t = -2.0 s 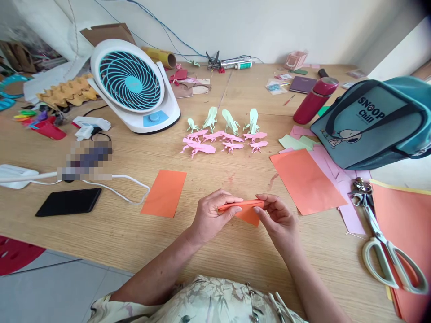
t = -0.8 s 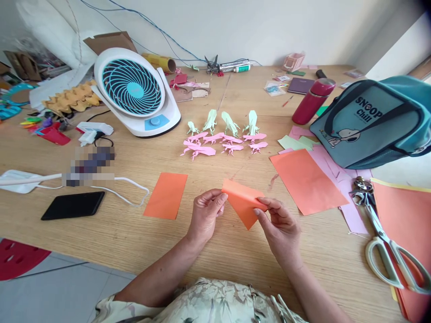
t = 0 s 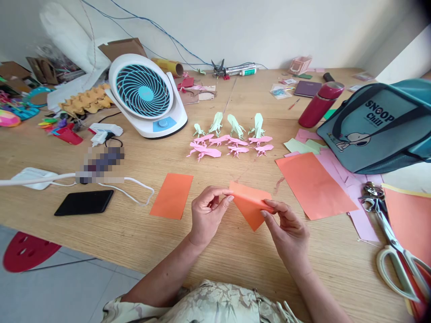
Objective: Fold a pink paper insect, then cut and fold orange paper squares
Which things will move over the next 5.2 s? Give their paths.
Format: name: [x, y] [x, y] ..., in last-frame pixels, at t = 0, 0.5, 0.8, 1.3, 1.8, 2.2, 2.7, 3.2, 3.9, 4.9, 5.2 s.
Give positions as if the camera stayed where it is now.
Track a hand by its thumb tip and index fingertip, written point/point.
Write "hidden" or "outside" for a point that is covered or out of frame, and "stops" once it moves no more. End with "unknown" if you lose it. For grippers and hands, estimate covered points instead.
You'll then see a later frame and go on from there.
folded orange paper: [251, 204] [252, 204] [254, 202] [252, 202] [253, 203] [252, 204] [252, 204] [257, 208] [258, 220] [259, 222] [252, 212]
left hand: [231, 197]/[232, 195] [232, 196]/[234, 192] [232, 196]/[234, 193] [232, 197]/[235, 194] [234, 198]/[234, 191] [242, 206]/[241, 188] [248, 213]/[245, 188] [254, 216]/[264, 209] [258, 214]/[261, 211] [257, 214]/[261, 214] [244, 202]/[248, 200]
right hand: [264, 213]/[266, 203] [266, 211]/[267, 202] [269, 209]/[270, 201] [269, 209]/[269, 205] [272, 208]/[271, 204] [267, 211]/[268, 202] [268, 211]/[273, 198] [263, 214]/[273, 197] [264, 214]/[271, 202] [262, 213]/[261, 215] [268, 211]/[269, 203]

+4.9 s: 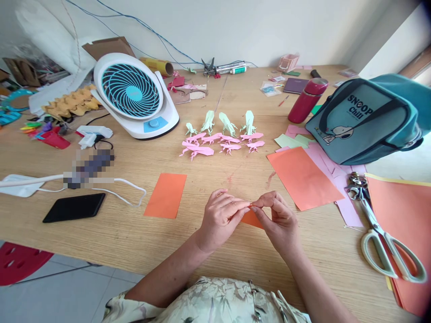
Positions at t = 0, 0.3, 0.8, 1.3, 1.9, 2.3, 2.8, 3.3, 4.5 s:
folded orange paper: [251, 215] [244, 206] [242, 201] [242, 204] [246, 212] [247, 212] [248, 212] [250, 214] [251, 200]
left hand: [248, 207]/[253, 207] [236, 197]/[239, 195] [233, 197]/[234, 192] [239, 202]/[243, 195] [245, 208]/[250, 199] [245, 210]/[252, 203] [245, 210]/[253, 204] [246, 210]/[253, 208] [234, 199]/[224, 192]
right hand: [253, 207]/[252, 208] [259, 204]/[260, 197] [252, 207]/[252, 212] [250, 212]/[242, 211] [251, 214]/[239, 206] [252, 214]/[243, 211] [252, 212]/[248, 213] [254, 209]/[255, 210] [272, 201]/[272, 201]

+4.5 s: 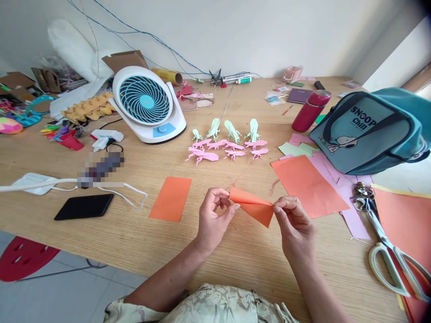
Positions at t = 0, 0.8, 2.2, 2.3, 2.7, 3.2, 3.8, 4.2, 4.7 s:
folded orange paper: [255, 206] [250, 205] [249, 212] [250, 212] [251, 211] [252, 212] [254, 212] [254, 219] [253, 222]
left hand: [238, 204]/[228, 197] [237, 205]/[240, 196] [245, 210]/[243, 202] [243, 209]/[242, 200] [238, 205]/[239, 198] [237, 205]/[238, 203] [237, 204]/[239, 205] [242, 207]/[244, 210] [249, 209]/[248, 210]
right hand: [276, 208]/[275, 208] [274, 206]/[273, 208] [261, 212]/[260, 215] [262, 212]/[261, 216] [264, 212]/[264, 214] [263, 212]/[264, 218] [265, 213]/[264, 215] [260, 215]/[257, 214] [260, 216]/[257, 218]

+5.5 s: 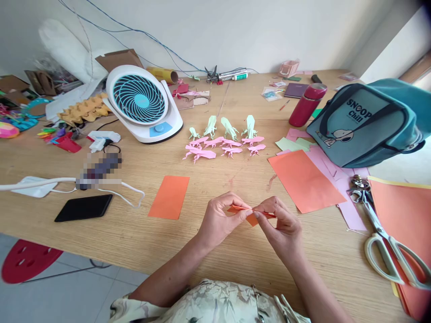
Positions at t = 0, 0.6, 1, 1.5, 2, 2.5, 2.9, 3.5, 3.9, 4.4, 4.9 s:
folded orange paper: [253, 216] [244, 210] [245, 218] [245, 221] [247, 217] [249, 215] [241, 214] [240, 216] [243, 211] [247, 212] [247, 210]
left hand: [251, 210]/[251, 214] [235, 199]/[230, 206] [240, 204]/[236, 209] [245, 210]/[244, 215] [231, 201]/[228, 208] [240, 204]/[240, 202] [232, 196]/[226, 206] [240, 201]/[234, 207] [239, 207]/[234, 214] [248, 220]/[247, 198] [250, 220]/[245, 196]
right hand: [256, 212]/[253, 216] [264, 207]/[263, 211] [255, 210]/[254, 211] [254, 214]/[253, 220] [258, 210]/[259, 218] [260, 208]/[262, 216] [256, 208]/[263, 218] [250, 210]/[251, 220] [261, 208]/[259, 202] [256, 234]/[247, 226] [262, 239]/[252, 228]

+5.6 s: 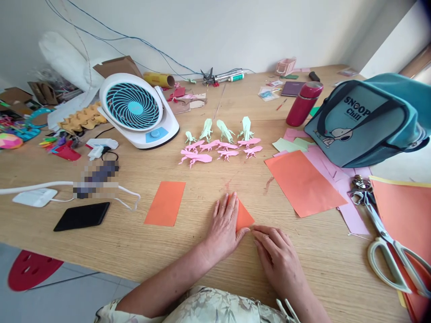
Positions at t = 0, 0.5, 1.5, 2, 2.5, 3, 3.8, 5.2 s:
folded orange paper: [242, 215] [244, 217] [239, 220] [245, 221] [243, 223] [242, 230] [233, 221] [225, 201]
white-handled scissors: [383, 237] [383, 237] [383, 237] [383, 237] [383, 237] [383, 237] [383, 237] [327, 267]
left hand: [248, 228]/[240, 199] [246, 226]/[244, 201] [241, 211]/[237, 191] [254, 215]/[248, 214] [253, 214]/[244, 216] [259, 223]/[248, 226] [233, 192]/[231, 198] [229, 193]/[233, 196]
right hand: [259, 241]/[249, 233] [255, 229]/[255, 220] [253, 223]/[253, 218] [256, 223]/[255, 227] [255, 229]/[254, 233] [255, 228]/[255, 236] [253, 229]/[259, 243] [320, 288]/[292, 270]

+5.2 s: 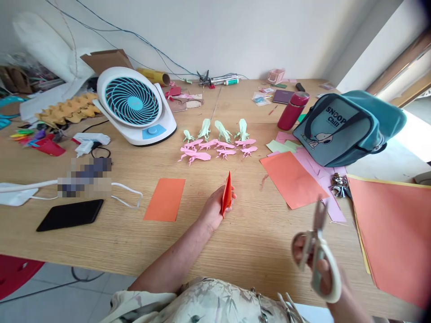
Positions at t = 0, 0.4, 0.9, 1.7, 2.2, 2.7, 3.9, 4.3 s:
white-handled scissors: [317, 244] [249, 246] [245, 238] [248, 235] stops
left hand: [232, 187]/[234, 190] [225, 182]/[228, 188] [225, 182]/[226, 189] [237, 191]/[235, 188] [240, 205]/[241, 202] [240, 207]/[243, 204] stops
right hand: [312, 262]/[287, 252] [258, 258]/[241, 264] [253, 249]/[239, 257] [255, 241]/[241, 250] [261, 242]/[241, 249] [262, 244]/[242, 250] [259, 245]/[250, 259] [254, 244]/[251, 262]

